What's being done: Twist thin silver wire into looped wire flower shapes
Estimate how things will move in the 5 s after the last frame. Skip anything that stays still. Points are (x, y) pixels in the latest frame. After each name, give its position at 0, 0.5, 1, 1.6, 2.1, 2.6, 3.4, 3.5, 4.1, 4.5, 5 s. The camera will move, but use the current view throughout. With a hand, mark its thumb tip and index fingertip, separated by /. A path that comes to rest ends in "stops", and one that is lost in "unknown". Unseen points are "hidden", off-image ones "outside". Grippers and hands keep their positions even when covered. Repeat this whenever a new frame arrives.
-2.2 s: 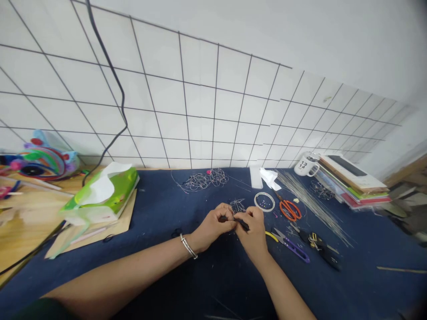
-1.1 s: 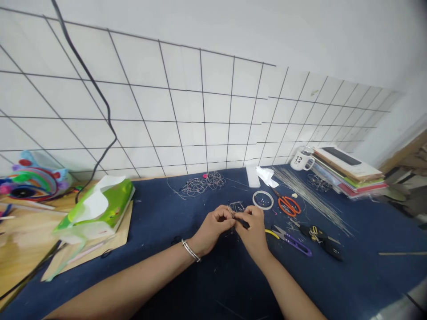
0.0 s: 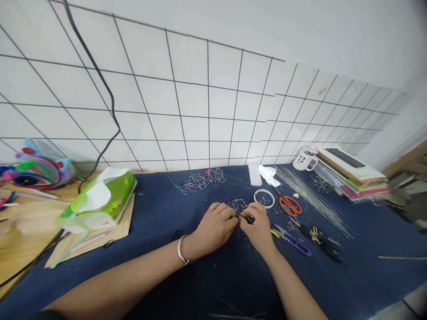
looped silver wire flower: (238, 206) (231, 209) (229, 206) (228, 207) (234, 208) (235, 208) (235, 208) (235, 208) (234, 209) (224, 210) (205, 196)
left hand: (235, 222)/(236, 225) (226, 210)/(229, 212) (230, 216)/(234, 215) (222, 210)/(226, 210) (221, 216)/(227, 217) (219, 214)/(225, 213) (225, 215)/(228, 216) (225, 214)/(229, 215) (227, 213)/(231, 215) (222, 202)/(221, 205) (203, 192)/(205, 190)
right hand: (245, 217)/(242, 218) (242, 216)/(238, 212) (240, 225)/(237, 207) (226, 240)/(225, 212) (240, 214)/(243, 203) (239, 218)/(244, 209) (240, 216)/(243, 209) (240, 216)/(242, 209) (241, 217)/(242, 208) (238, 216)/(244, 202) (225, 230)/(222, 232)

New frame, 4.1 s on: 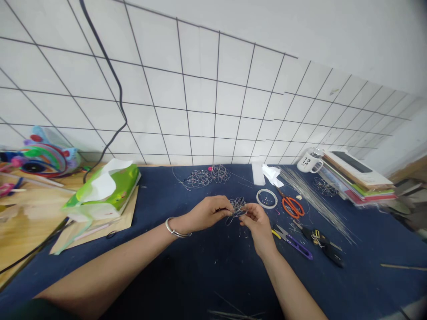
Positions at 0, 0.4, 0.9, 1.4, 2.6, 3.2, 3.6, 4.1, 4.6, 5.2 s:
looped silver wire flower: (238, 208) (228, 209) (209, 193) (208, 201) (224, 226) (225, 224) (223, 234) (222, 232) (218, 229) (224, 237)
black elastic hair tie: hidden hidden (188, 265) hidden (233, 220) hidden hidden hidden hidden hidden
left hand: (231, 211)/(235, 214) (226, 200)/(225, 203) (207, 189)/(210, 187) (209, 195)/(212, 191) (230, 215)/(230, 214) (224, 207)/(227, 207) (229, 221)/(232, 221) (225, 215)/(228, 218) (223, 215)/(226, 218) (227, 221)/(235, 223)
right hand: (244, 217)/(246, 208) (241, 216)/(247, 201) (228, 229)/(224, 231) (192, 267)/(189, 269) (236, 222)/(234, 221) (241, 219)/(240, 216) (239, 221)/(234, 219) (239, 221)/(229, 217) (240, 228)/(228, 228) (240, 225)/(237, 224)

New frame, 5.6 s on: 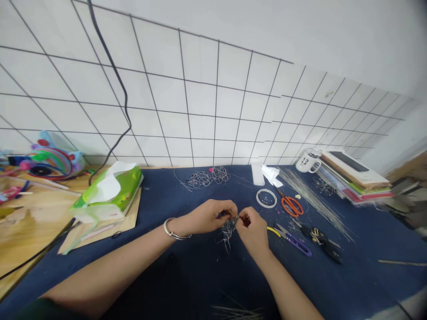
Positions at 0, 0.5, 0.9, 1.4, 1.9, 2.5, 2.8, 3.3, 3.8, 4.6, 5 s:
left hand: (227, 216)/(238, 217) (232, 215)/(233, 216) (232, 216)/(234, 219) (231, 216)/(233, 220) (231, 215)/(234, 220) (229, 215)/(232, 217) (228, 213)/(230, 214) (227, 213)/(230, 215) (227, 211)/(227, 210) (234, 216)/(231, 216) (234, 214)/(239, 211)
right hand: (243, 220)/(241, 220) (240, 220)/(239, 221) (241, 220)/(239, 221) (240, 221)/(238, 222) (241, 220)/(236, 220) (240, 219)/(235, 219) (239, 216)/(236, 218) (234, 217)/(233, 221) (234, 218)/(234, 222) (235, 219)/(236, 223) (236, 223)/(234, 224)

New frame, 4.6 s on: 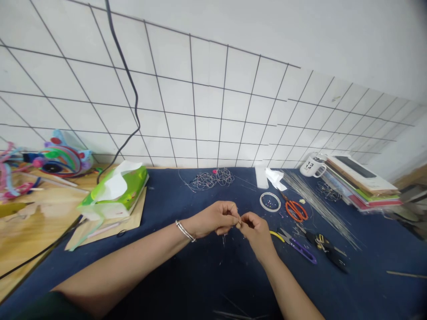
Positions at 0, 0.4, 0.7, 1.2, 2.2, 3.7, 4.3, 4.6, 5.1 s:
looped silver wire flower: (225, 235) (227, 236) (223, 235) (227, 237) (241, 231) (230, 230) (229, 236) (232, 240) (238, 228)
left hand: (239, 220)/(236, 219) (239, 217)/(244, 214) (237, 212)/(240, 196) (235, 225)/(243, 208) (239, 226)/(242, 227) (236, 213)/(230, 207) (244, 220)/(240, 215) (243, 221)/(244, 215) (241, 223)/(243, 221)
right hand: (240, 222)/(241, 227) (240, 227)/(238, 228) (238, 227)/(236, 230) (242, 224)/(239, 229) (249, 226)/(248, 229) (239, 226)/(237, 224) (238, 223)/(238, 226) (241, 221)/(241, 223) (249, 215)/(246, 215)

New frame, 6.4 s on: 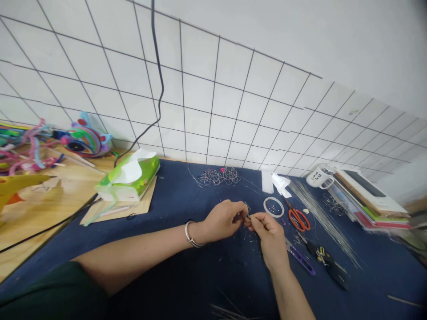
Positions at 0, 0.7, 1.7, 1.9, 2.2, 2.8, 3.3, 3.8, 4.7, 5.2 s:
looped silver wire flower: (246, 214) (242, 233) (244, 200) (243, 199) (248, 198) (252, 198) (251, 213) (247, 210) (248, 214) (246, 227)
right hand: (254, 218)/(250, 218) (252, 222)/(250, 222) (247, 227)/(241, 222) (249, 224)/(244, 220) stops

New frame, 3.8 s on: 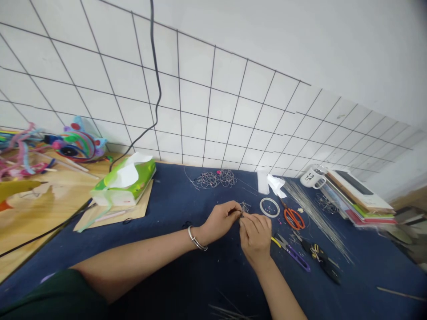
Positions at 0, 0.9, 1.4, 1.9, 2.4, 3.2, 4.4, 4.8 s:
looped silver wire flower: (244, 210) (245, 214) (243, 226) (248, 237) (246, 234) (242, 211) (244, 229) (242, 226)
left hand: (239, 213)/(242, 216) (240, 217)/(241, 219) (242, 224)/(241, 224) (245, 226)/(243, 227) (243, 225)/(243, 224) (238, 222)/(240, 223) (245, 218)/(244, 221) (243, 217)/(243, 222)

